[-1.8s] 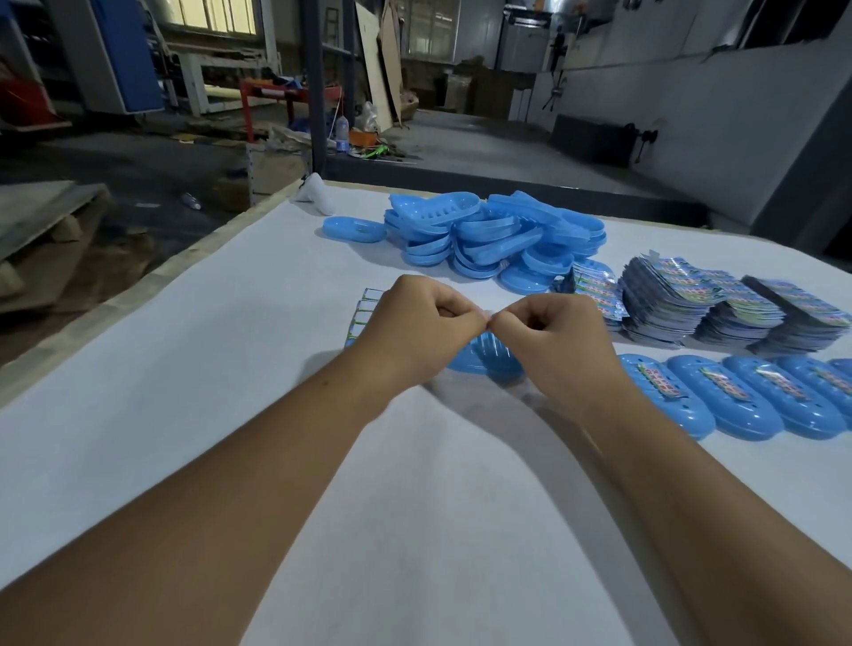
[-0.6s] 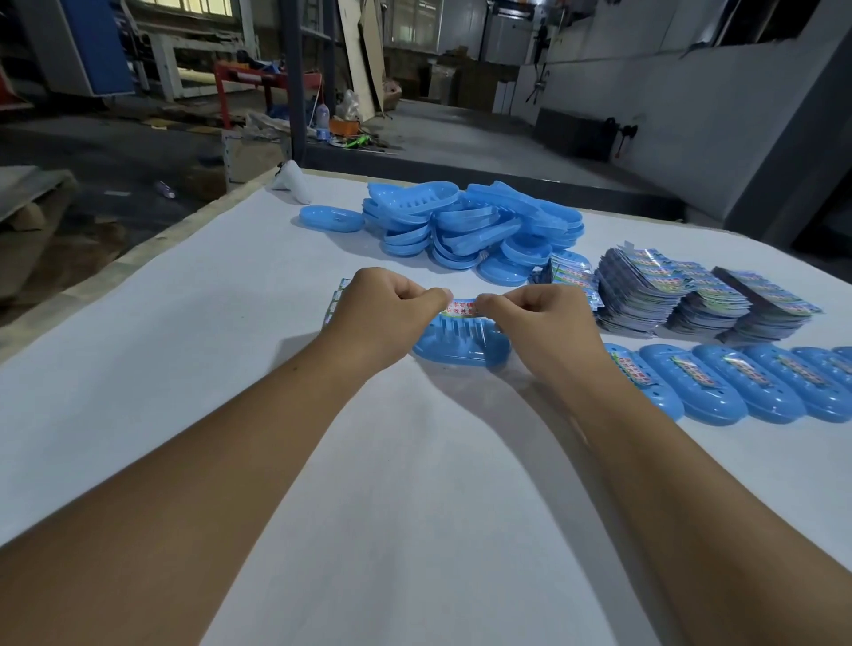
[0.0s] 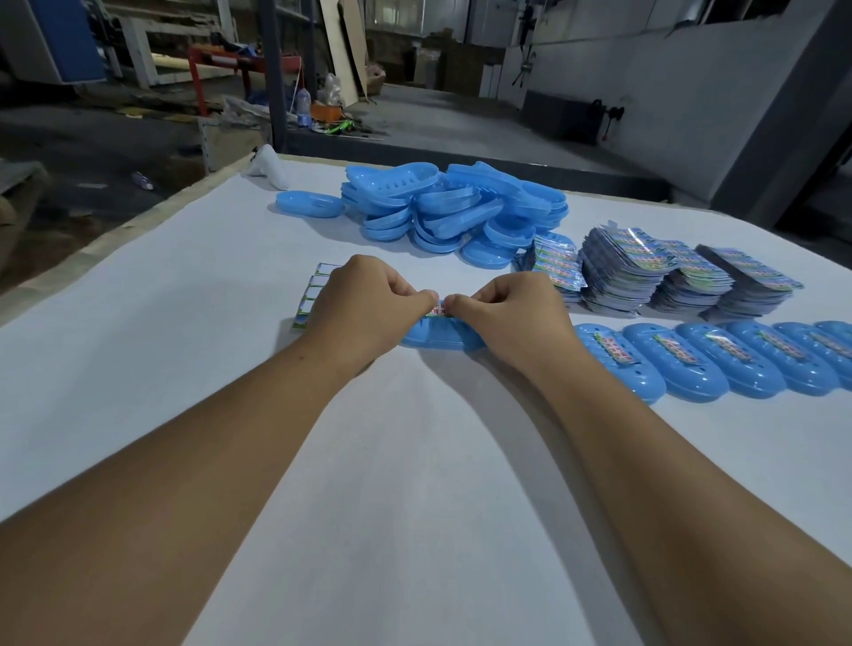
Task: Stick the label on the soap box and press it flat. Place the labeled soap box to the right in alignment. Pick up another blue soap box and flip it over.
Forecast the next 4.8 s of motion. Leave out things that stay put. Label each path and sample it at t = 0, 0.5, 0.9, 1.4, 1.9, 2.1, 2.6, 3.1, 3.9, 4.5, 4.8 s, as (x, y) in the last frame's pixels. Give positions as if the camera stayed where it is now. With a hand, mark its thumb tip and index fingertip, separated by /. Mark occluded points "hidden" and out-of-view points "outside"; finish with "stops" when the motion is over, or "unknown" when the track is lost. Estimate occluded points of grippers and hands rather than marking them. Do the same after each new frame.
blue soap box: (443, 332) (443, 332) (443, 332) (443, 332) (451, 326) (485, 345) (557, 369) hidden hidden hidden hidden
blue soap box: (393, 178) (393, 178) (393, 178) (393, 178) (393, 178) (393, 178) (393, 178) (393, 178) (410, 177) (431, 178) (423, 298)
colorful label sticker: (439, 309) (440, 309) (442, 311) (443, 311) (459, 315) hidden hidden hidden hidden hidden hidden
left hand: (437, 292)/(410, 316) (430, 294)/(408, 313) (437, 294)/(407, 307) (404, 257)/(394, 262) (402, 257)/(387, 244) (404, 260)/(388, 244) (407, 259)/(391, 247) (402, 273)/(400, 280) (401, 198)/(394, 185) (401, 145)/(406, 164) (401, 251)/(411, 281)
right hand: (445, 296)/(473, 324) (443, 300)/(472, 326) (448, 296)/(478, 316) (471, 278)/(486, 307) (422, 337)/(426, 290) (454, 341)/(481, 312) (518, 344)/(535, 322) (481, 321)/(477, 300) (450, 318)/(443, 313) (469, 283)/(483, 226) (428, 338)/(437, 249)

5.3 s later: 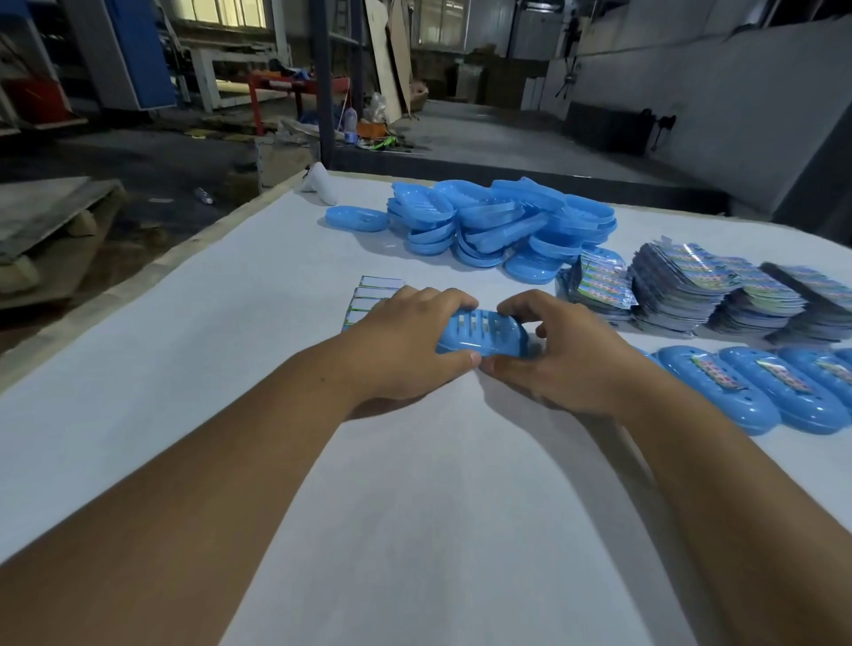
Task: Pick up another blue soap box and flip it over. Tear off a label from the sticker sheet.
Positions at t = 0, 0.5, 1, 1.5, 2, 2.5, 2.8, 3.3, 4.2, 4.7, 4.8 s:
colorful label sticker: hidden hidden hidden (370, 333) (465, 298) (485, 294) (483, 300) (480, 301) (479, 308) (500, 296) (502, 294)
mostly empty white sticker sheet: (370, 301) (370, 301) (372, 305) (374, 310) (466, 252) (485, 256) (481, 260) (483, 259) (477, 261) (461, 276) (452, 280)
left hand: (479, 353)/(476, 296) (478, 349)/(475, 306) (390, 312)/(342, 294) (376, 313)/(363, 284) (460, 260)/(460, 263) (458, 284)/(439, 262) (470, 291)/(446, 267) (477, 296)/(453, 278) (476, 299)/(456, 285) (443, 287)/(421, 275) (428, 284)/(412, 277)
right hand: (481, 359)/(498, 312) (485, 361)/(496, 317) (483, 353)/(494, 299) (484, 343)/(495, 294) (479, 301)/(517, 295) (503, 294)/(536, 292) (493, 296)/(520, 299) (482, 297)/(484, 321) (488, 301)/(487, 324) (524, 293)/(510, 310) (528, 289)/(516, 305)

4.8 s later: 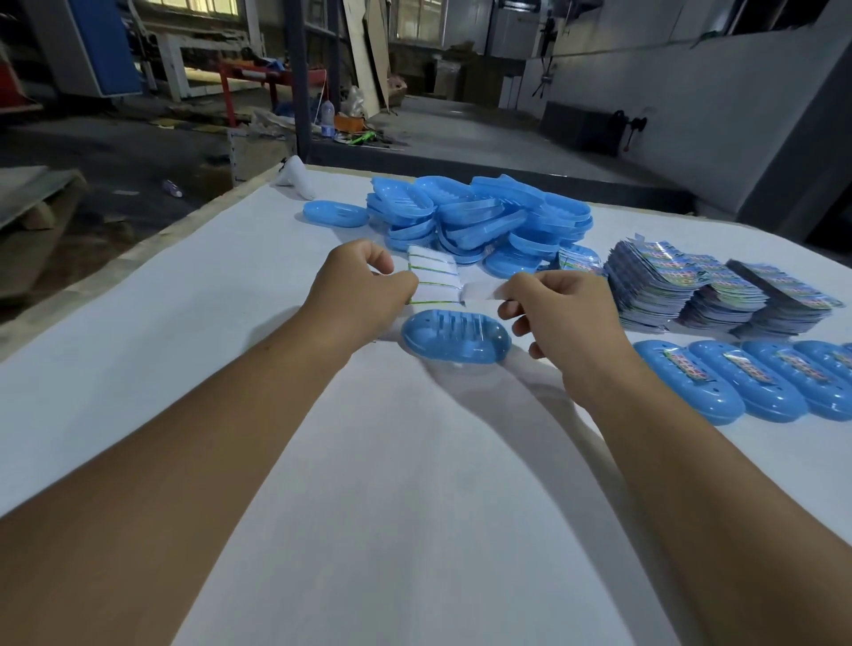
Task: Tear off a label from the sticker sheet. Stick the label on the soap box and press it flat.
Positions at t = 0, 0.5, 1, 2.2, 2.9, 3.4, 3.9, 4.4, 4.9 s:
colorful label sticker: (483, 290) (488, 285) (471, 297) (466, 294) (458, 321) stops
mostly empty white sticker sheet: (434, 276) (372, 305) hidden hidden (342, 293) (342, 293) (342, 293) (342, 293) hidden
left hand: (409, 280)/(393, 273) (341, 285)/(330, 274) (460, 287)/(456, 303) (446, 282)/(444, 299) (440, 307)/(424, 331) (440, 309)/(425, 334) (444, 311)/(425, 330) (455, 306)/(426, 319) (424, 260)/(403, 280)
right hand: (509, 285)/(497, 301) (510, 281)/(503, 298) (493, 294)/(490, 316) (495, 291)/(497, 315) (473, 309)/(497, 339) (475, 313)/(495, 342) (468, 313)/(487, 337) (462, 310)/(499, 334) (474, 295)/(480, 285)

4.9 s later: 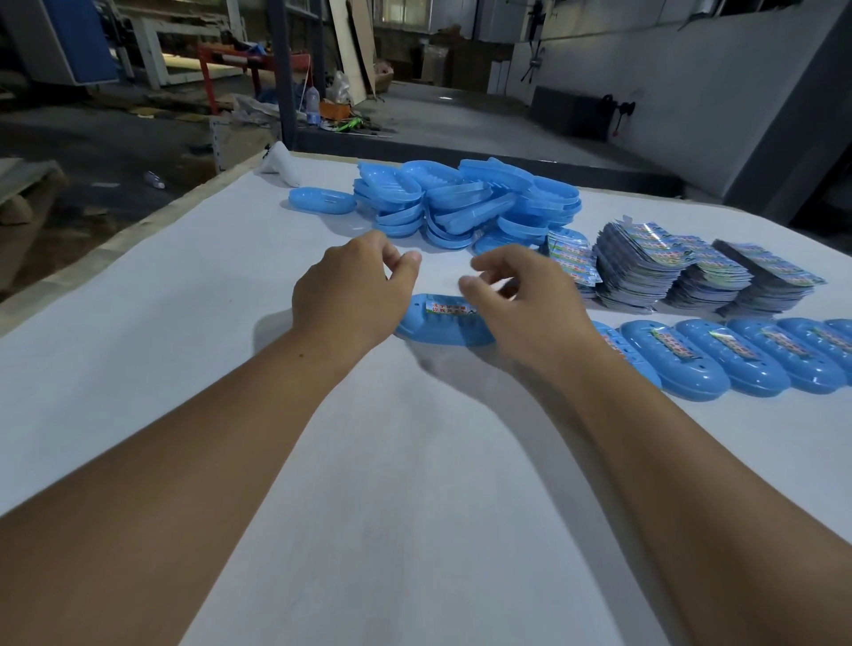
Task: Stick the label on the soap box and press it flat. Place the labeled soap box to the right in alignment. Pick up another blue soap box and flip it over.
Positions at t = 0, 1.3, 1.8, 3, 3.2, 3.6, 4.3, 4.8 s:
blue soap box: (446, 321) (583, 381) (583, 380) hidden hidden hidden hidden (574, 358)
blue soap box: (429, 173) (429, 173) (429, 173) (431, 167) (430, 166) (445, 204) (455, 309) (459, 313)
left hand: (412, 244)/(392, 264) (418, 268)/(403, 287) (420, 271)/(402, 292) (457, 184)/(454, 187) (455, 172)/(452, 170) (384, 191)/(400, 201) (441, 316)/(443, 260) (447, 322)/(448, 268)
right hand: (463, 279)/(469, 269) (517, 335)/(502, 311) (517, 311)/(517, 295) (453, 302)/(447, 297) (454, 300)/(448, 294) (478, 262)/(508, 205) (450, 330)/(464, 275) (553, 293)/(556, 265)

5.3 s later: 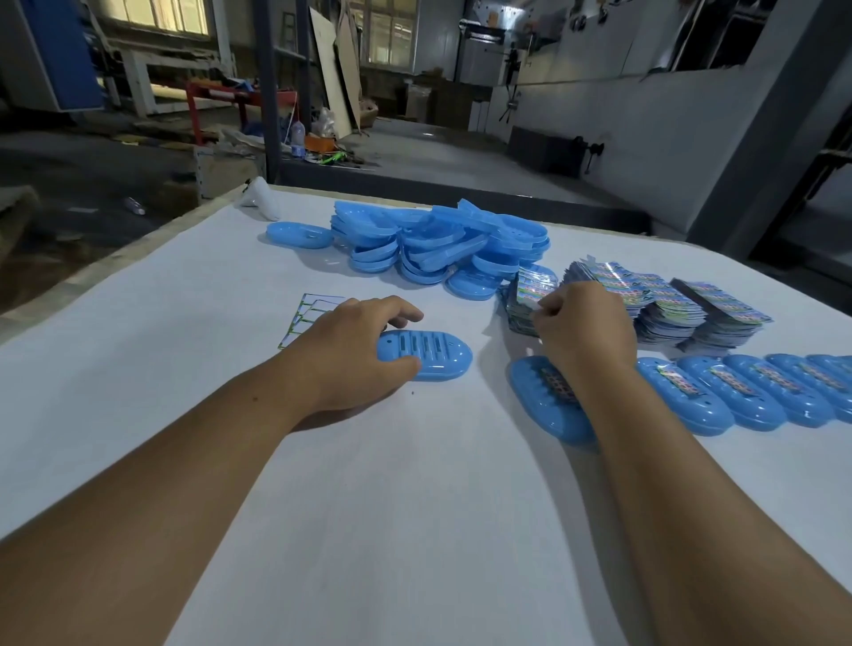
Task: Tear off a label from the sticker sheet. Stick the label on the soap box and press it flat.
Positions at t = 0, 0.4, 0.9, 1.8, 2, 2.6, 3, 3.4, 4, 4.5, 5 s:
blue soap box: (425, 354) (406, 361) stops
colorful label sticker: hidden hidden (422, 279) (427, 303) (428, 307) (437, 302) (446, 293) (453, 296) (428, 308) (425, 315) (425, 305)
colorful sticker sheet: (535, 289) (495, 297) (417, 323) (427, 349) (428, 354) (413, 347) (375, 340) (301, 348) (282, 332) stops
left hand: (419, 358)/(422, 309) (390, 270)/(405, 318) (401, 294)/(404, 308) (413, 292)/(418, 309) (418, 298)/(425, 310) (389, 296)/(392, 317) (357, 284)/(350, 316) (293, 285)/(267, 312) (419, 305)/(413, 321) (421, 309)/(423, 320) (408, 289)/(397, 307)
right hand: (551, 318)/(549, 333) (471, 297)/(463, 294) (439, 283)/(462, 279) (429, 299)/(431, 326) (428, 297)/(426, 323) (445, 298)/(444, 313) (464, 294)/(458, 302) (462, 295)/(458, 304) (438, 306)/(439, 323) (433, 310)/(433, 330) (447, 298)/(451, 323)

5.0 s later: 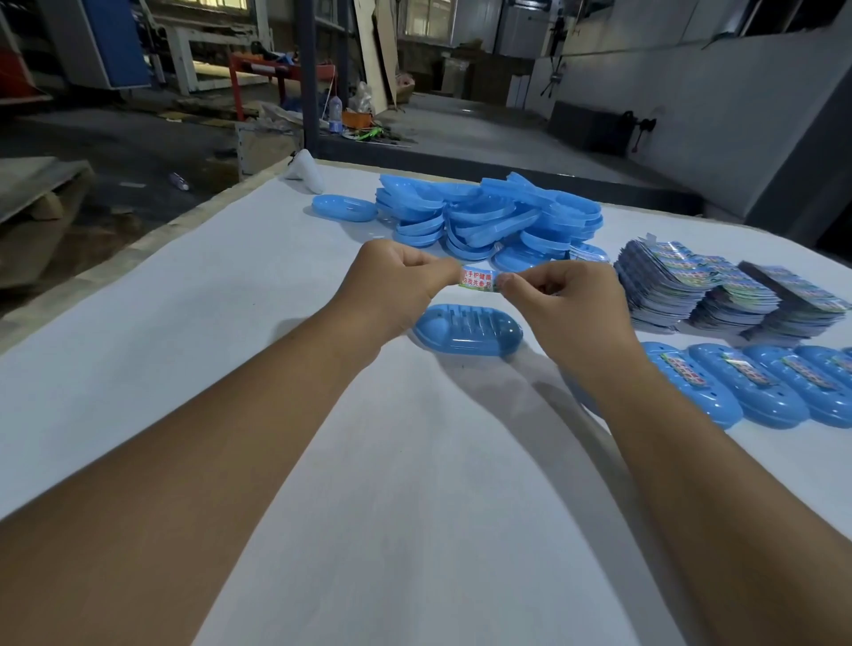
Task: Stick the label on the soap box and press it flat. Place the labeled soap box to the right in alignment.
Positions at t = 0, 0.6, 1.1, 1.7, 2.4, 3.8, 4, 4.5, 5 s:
blue soap box: (467, 329) (467, 329) (467, 329) (467, 329) (467, 329) (590, 398) (618, 395) (631, 397) hidden
colorful label sticker: (478, 278) (472, 309) (472, 315) (473, 317) (470, 317) hidden hidden hidden hidden
left hand: (463, 261)/(451, 280) (466, 299)/(446, 320) (459, 304)/(439, 325) (463, 304)/(438, 325) (444, 275)/(418, 284) (436, 267)/(417, 277) (437, 268)/(418, 276) (434, 273)/(419, 286) (460, 232)/(457, 215)
right hand: (502, 272)/(505, 298) (482, 296)/(497, 322) (482, 304)/(497, 329) (477, 303)/(496, 327) (521, 276)/(520, 296) (512, 364)/(525, 319) (547, 354)/(537, 321) (537, 333)/(534, 311) (512, 313)/(510, 317)

